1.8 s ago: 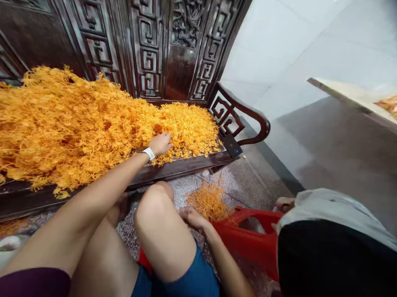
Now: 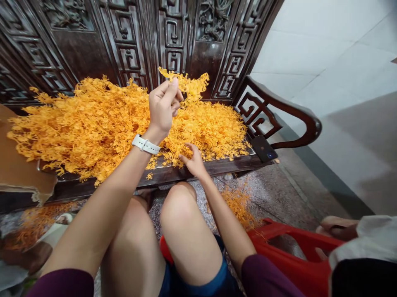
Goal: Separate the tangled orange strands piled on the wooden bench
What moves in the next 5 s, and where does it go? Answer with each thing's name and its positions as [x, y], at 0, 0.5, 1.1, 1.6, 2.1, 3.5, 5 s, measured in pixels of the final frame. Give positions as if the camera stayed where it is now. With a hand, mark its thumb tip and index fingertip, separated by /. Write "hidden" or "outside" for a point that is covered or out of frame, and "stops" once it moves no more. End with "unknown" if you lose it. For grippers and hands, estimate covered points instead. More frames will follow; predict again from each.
orange branching plastic sprig: [188, 87] [173, 79] [177, 109] [188, 125] [192, 130] [201, 127] [198, 118]
left hand: [179, 74]/[181, 99] [161, 71]/[168, 92] [164, 100]/[167, 113] [182, 121]/[178, 127] [189, 125]/[179, 126] [193, 129]/[188, 128] [207, 109]/[200, 109]
right hand: [180, 155]/[184, 145] [189, 108]/[180, 108] [193, 103]/[187, 112] [193, 124]/[201, 122] [203, 126]/[201, 127] [215, 117]/[221, 113] [204, 118]/[207, 119]

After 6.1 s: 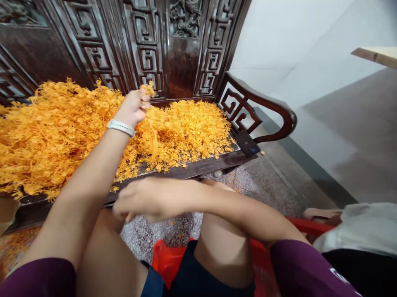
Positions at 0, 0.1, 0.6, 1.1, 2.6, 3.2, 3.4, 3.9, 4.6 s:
orange branching plastic sprig: [149, 107] [142, 105] [150, 103] [150, 104] [153, 108] [166, 119] [166, 119] [153, 120] [168, 116]
left hand: [149, 95]/[143, 91] [141, 90]/[136, 89] [147, 85]/[142, 89] [148, 89]/[144, 90] [156, 92]/[153, 95] [173, 119]/[173, 113] [170, 123]/[169, 110] [159, 110]/[158, 111] [170, 127]/[178, 113]
right hand: [143, 204]/[134, 219] [131, 215]/[121, 233] [182, 118]/[179, 124] [187, 122]/[174, 133] [175, 103]/[159, 115] [170, 119]/[173, 128] [169, 120]/[171, 131] [152, 220]/[153, 214] [168, 120]/[178, 116]

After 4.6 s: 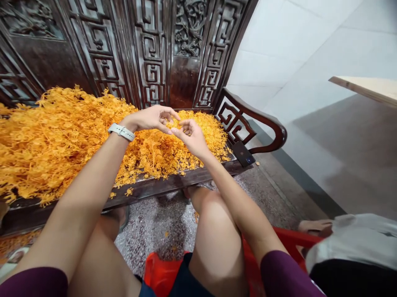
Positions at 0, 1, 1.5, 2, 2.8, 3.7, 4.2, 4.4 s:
orange branching plastic sprig: [170, 125] [165, 123] [156, 115] [172, 133] [153, 100] [177, 124] [154, 94] [164, 101]
left hand: [172, 136]/[179, 123] [168, 121]/[159, 118] [156, 115]/[154, 114] [173, 132]/[172, 133] [156, 95]/[152, 95] [181, 120]/[182, 113] [157, 85]/[151, 82] [163, 88]/[161, 87]
right hand: [170, 129]/[179, 126] [172, 132]/[177, 133] [182, 117]/[173, 129] [174, 130]/[178, 135] [199, 115]/[187, 126] [177, 135]/[182, 142] [168, 207]/[164, 211] [202, 116]/[187, 123]

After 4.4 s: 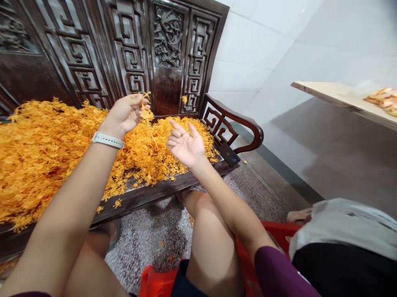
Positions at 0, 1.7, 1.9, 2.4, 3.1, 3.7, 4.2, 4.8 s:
orange branching plastic sprig: [146, 109] [133, 103] [141, 102] [167, 123] [169, 134] [170, 127] [144, 103] [160, 115]
left hand: [144, 97]/[142, 96] [133, 100]/[130, 100] [142, 98]/[136, 99] [169, 115]/[166, 114] [174, 139]/[170, 140] [158, 128]/[162, 130] [146, 110]/[146, 115] [166, 121]/[162, 124]
right hand: [182, 121]/[168, 129] [145, 160]/[141, 169] [176, 119]/[167, 130] [153, 139]/[159, 136] [171, 124]/[175, 128] [161, 138]/[160, 140] [176, 128]/[163, 130] [166, 126]/[170, 129]

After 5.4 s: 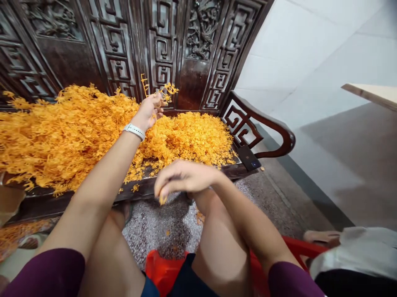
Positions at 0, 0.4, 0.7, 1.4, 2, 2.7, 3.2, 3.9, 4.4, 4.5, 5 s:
orange branching plastic sprig: [161, 92] [178, 103] [187, 114] [172, 104] [186, 116] [168, 109] [178, 112] [180, 105] [176, 111] [178, 114] [188, 134]
left hand: [162, 93]/[160, 99] [179, 108]/[180, 110] [194, 122]/[192, 126] [173, 104]/[171, 106] [197, 122]/[190, 124] [173, 107]/[173, 108] [186, 123]/[186, 123] [180, 121]/[181, 122] [184, 110]/[173, 121] [186, 116]/[175, 126] [182, 139]/[181, 138]
right hand: [162, 185]/[160, 188] [190, 124]/[190, 127] [187, 126]/[188, 132] [195, 125]/[175, 132] [189, 123]/[191, 130] [150, 199]/[149, 205] [204, 121]/[196, 126] [177, 142]/[182, 146] [206, 119]/[198, 126] [199, 125]/[196, 129] [186, 131]/[189, 135]

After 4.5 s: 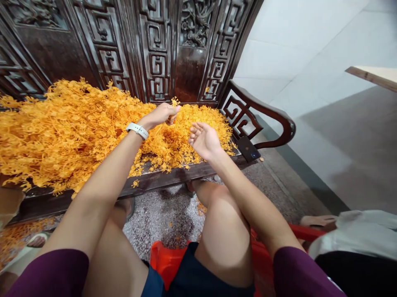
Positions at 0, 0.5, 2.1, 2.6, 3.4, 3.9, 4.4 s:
orange branching plastic sprig: [174, 106] [186, 127] [185, 110] [189, 107] [196, 104] [184, 93] [191, 105]
left hand: [183, 108]/[172, 119] [180, 132]/[180, 132] [186, 92]/[170, 66] unknown
right hand: [197, 117]/[195, 121] [184, 123]/[187, 128] [194, 116]/[198, 118] [190, 119]/[188, 118] [202, 108]/[194, 111] [180, 123]/[185, 114] [186, 113]/[191, 122]

